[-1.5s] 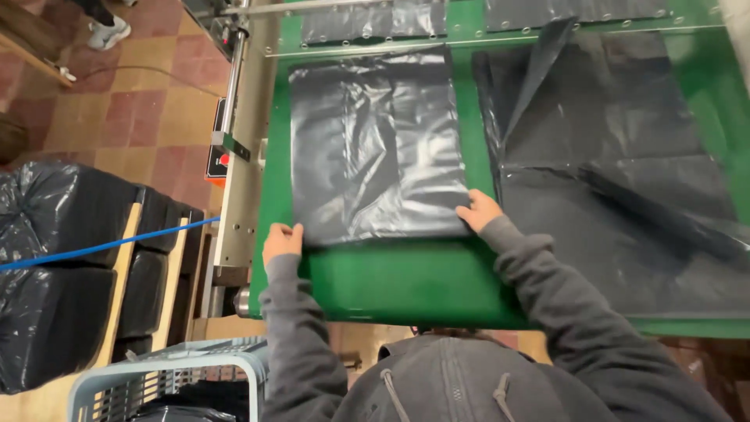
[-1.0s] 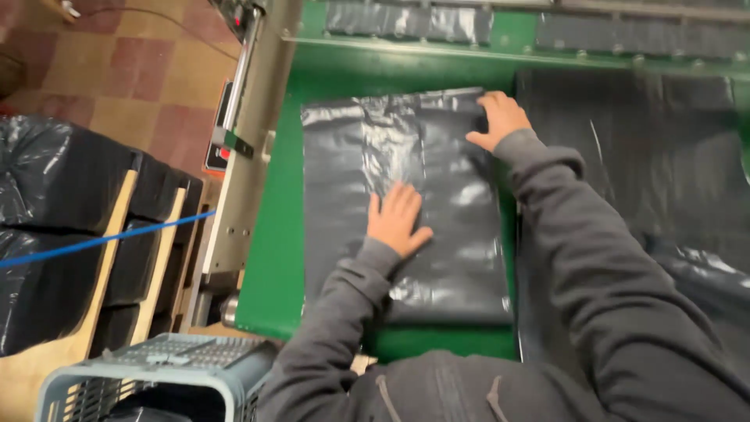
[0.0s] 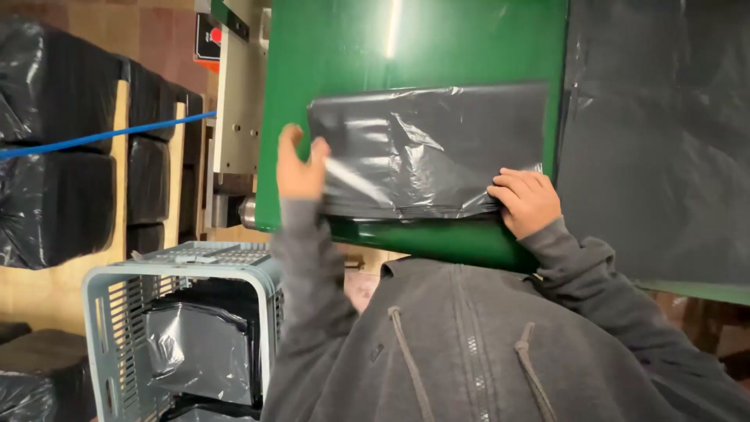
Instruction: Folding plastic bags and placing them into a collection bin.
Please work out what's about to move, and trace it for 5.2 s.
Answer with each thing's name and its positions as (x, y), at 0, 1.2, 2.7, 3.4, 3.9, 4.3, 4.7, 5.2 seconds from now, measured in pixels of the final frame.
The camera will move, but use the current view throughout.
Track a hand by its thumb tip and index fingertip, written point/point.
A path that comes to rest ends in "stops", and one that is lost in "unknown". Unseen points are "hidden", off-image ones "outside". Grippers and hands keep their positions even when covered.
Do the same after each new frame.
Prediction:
black plastic bag: (428, 152) (399, 200) (416, 194) stops
black plastic bag: (659, 141) (659, 141) (658, 83) (640, 97) (682, 101) (656, 158) (667, 157) (689, 197)
left hand: (328, 143)/(302, 127) (363, 188)/(346, 177) (521, 35)/(551, 48) (562, 190)/(537, 173) (567, 22)/(605, 41) (562, 124)/(521, 111) (603, 223)/(593, 224) (721, 124)/(679, 170)
right hand: (504, 195)/(489, 188) (553, 236)/(544, 221) outside outside outside (744, 220)/(731, 208) (628, 247)/(652, 192) (681, 274)/(659, 250)

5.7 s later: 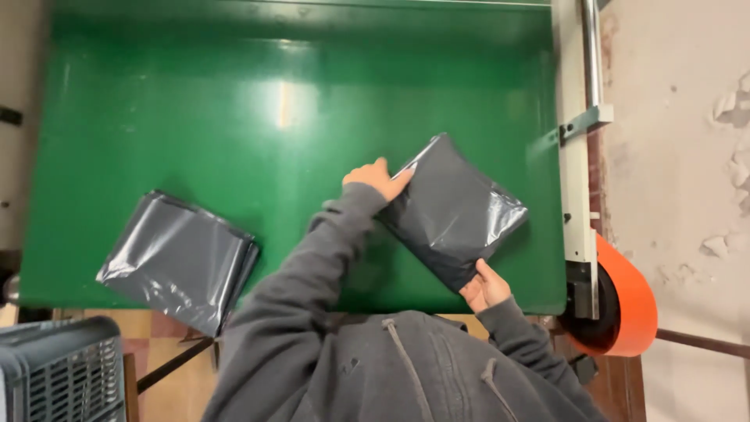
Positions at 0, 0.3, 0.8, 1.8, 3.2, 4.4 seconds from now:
black plastic bag: (179, 261) (179, 261) (196, 256) (159, 284) hidden hidden
black plastic bag: (451, 211) (457, 235) (159, 248) (122, 302) outside hidden
left hand: (412, 181)/(384, 184) (416, 204)/(408, 195) (97, 248)/(80, 236) (60, 318)/(37, 309) outside (130, 350)/(149, 345)
right hand: (478, 260)/(462, 256) (481, 276)/(479, 285) (262, 261)/(275, 246) (203, 254)/(190, 231) (258, 346)/(258, 337) (408, 346)/(408, 350)

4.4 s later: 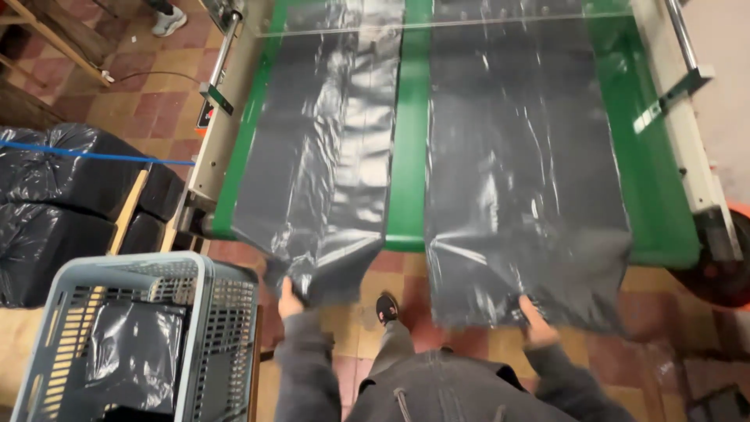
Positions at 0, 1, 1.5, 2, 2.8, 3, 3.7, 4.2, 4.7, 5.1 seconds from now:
black plastic bag: (322, 152) (339, 105) (353, 142) (351, 143) (342, 160) (339, 158) (361, 196) (340, 209) (340, 197) (340, 197)
black plastic bag: (521, 170) (529, 155) (529, 155) (529, 155) (529, 155) (529, 155) (529, 155) (529, 155) (517, 149) (515, 154)
left hand: (287, 271)/(294, 279) (270, 164)/(258, 167) (282, 142)/(274, 144) (280, 144)/(270, 141) (262, 139)/(270, 137) (291, 197)/(281, 177) (309, 157)/(331, 189) (305, 194)/(293, 188) (453, 166)/(444, 144) (444, 173)/(428, 159)
right hand: (531, 295)/(529, 305) (400, 158)/(410, 157) (409, 107)/(424, 101) (381, 76)/(389, 59) (387, 180)/(378, 172) (386, 187)/(378, 179) (388, 223)/(383, 215) (433, 213)/(427, 208) (575, 146)/(585, 123) (580, 144)/(573, 128)

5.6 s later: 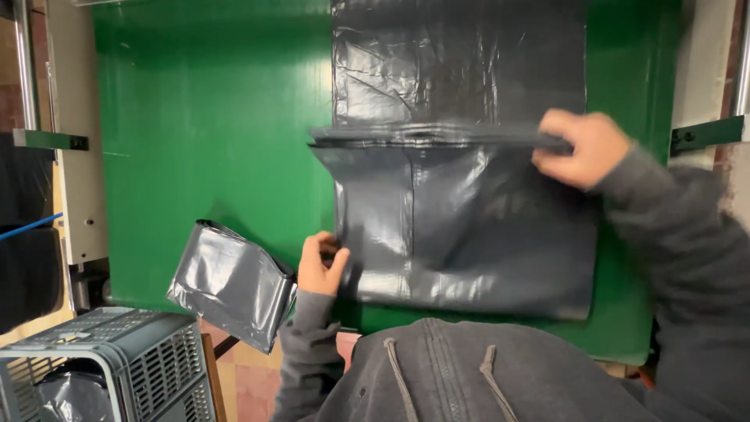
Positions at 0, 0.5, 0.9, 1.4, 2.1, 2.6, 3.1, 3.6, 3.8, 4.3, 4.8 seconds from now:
black plastic bag: (231, 284) (231, 284) (231, 284) (231, 284) (231, 284) (231, 284) (231, 284) (248, 285) (261, 278) (222, 314) (109, 398)
black plastic bag: (459, 188) (457, 128) (439, 158) (447, 214) (457, 229) (505, 232) (531, 246) (241, 269) (253, 268) (210, 312) (83, 414)
left hand: (345, 254)/(331, 237) (350, 241)/(336, 252) (384, 229)/(365, 201) (299, 145)/(355, 146) (407, 310)/(401, 305) (449, 208)/(438, 216) (462, 236)/(450, 227) (161, 282)/(151, 271) (201, 253)/(187, 244) (124, 362)/(104, 352) (29, 406)/(20, 416)
right hand: (541, 157)/(544, 142) (527, 11)/outside (483, 48)/outside (497, 204)/(493, 200) (421, 322)/(412, 292) (545, 284)/(540, 276) (566, 279)/(568, 281) (308, 295)/(316, 277) (288, 299)/(301, 278) (281, 264)/(272, 242) (103, 403)/(98, 385)

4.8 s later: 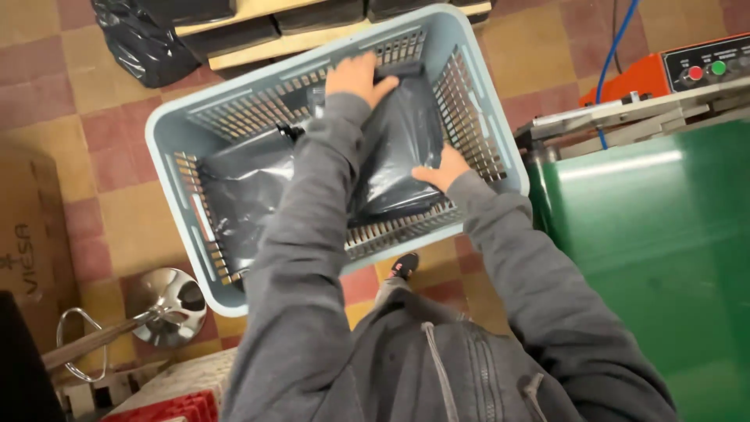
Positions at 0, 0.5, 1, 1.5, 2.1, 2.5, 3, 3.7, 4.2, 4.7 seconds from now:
black plastic bag: (389, 143) (388, 154) (366, 141) stops
black plastic bag: hidden hidden hidden outside (658, 288) (705, 408) outside (722, 270) (702, 272) (731, 291)
left hand: (396, 80)/(371, 64) (395, 94)/(377, 84) (488, 151)/(491, 128) (551, 344)/(539, 334) (547, 285)/(519, 271) (494, 350)/(494, 339) outside (593, 203)/(578, 194) (737, 324)/outside (711, 173)/(705, 208)
right hand: (419, 173)/(425, 152) (404, 180)/(432, 167) (599, 334)/(597, 325) outside outside outside (659, 343)/(662, 342) (639, 361)/(632, 360) outside outside

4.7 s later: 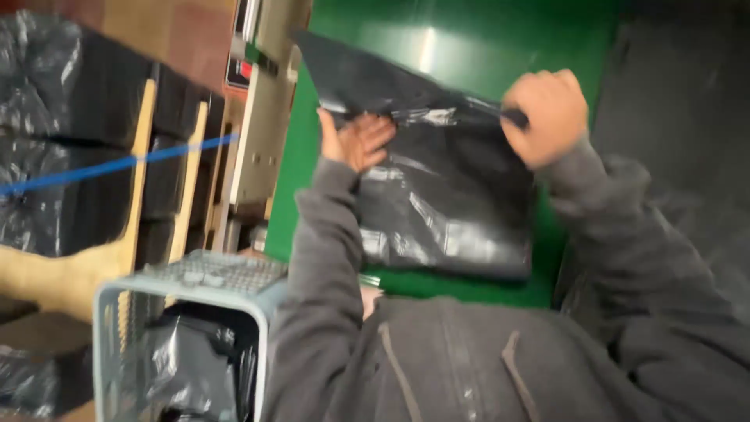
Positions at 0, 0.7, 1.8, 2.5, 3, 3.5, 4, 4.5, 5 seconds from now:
black plastic bag: (428, 176) (434, 223) (419, 253) stops
black plastic bag: (686, 152) (686, 152) (645, 204) (636, 177) (627, 165) (620, 174) (618, 212) (645, 226) (678, 238)
left hand: (327, 112)/(371, 115) (349, 267)/(348, 255) (534, 251)/(540, 218) (576, 142)/(572, 136) (570, 263)/(560, 252) (709, 164)/(707, 156) (535, 155)/(535, 155) (622, 336)/(611, 329) (703, 239)/(653, 232)
right hand: (502, 121)/(505, 106) (440, 295)/(432, 262) outside outside outside outside outside (644, 347)/(661, 316) outside/(742, 315)

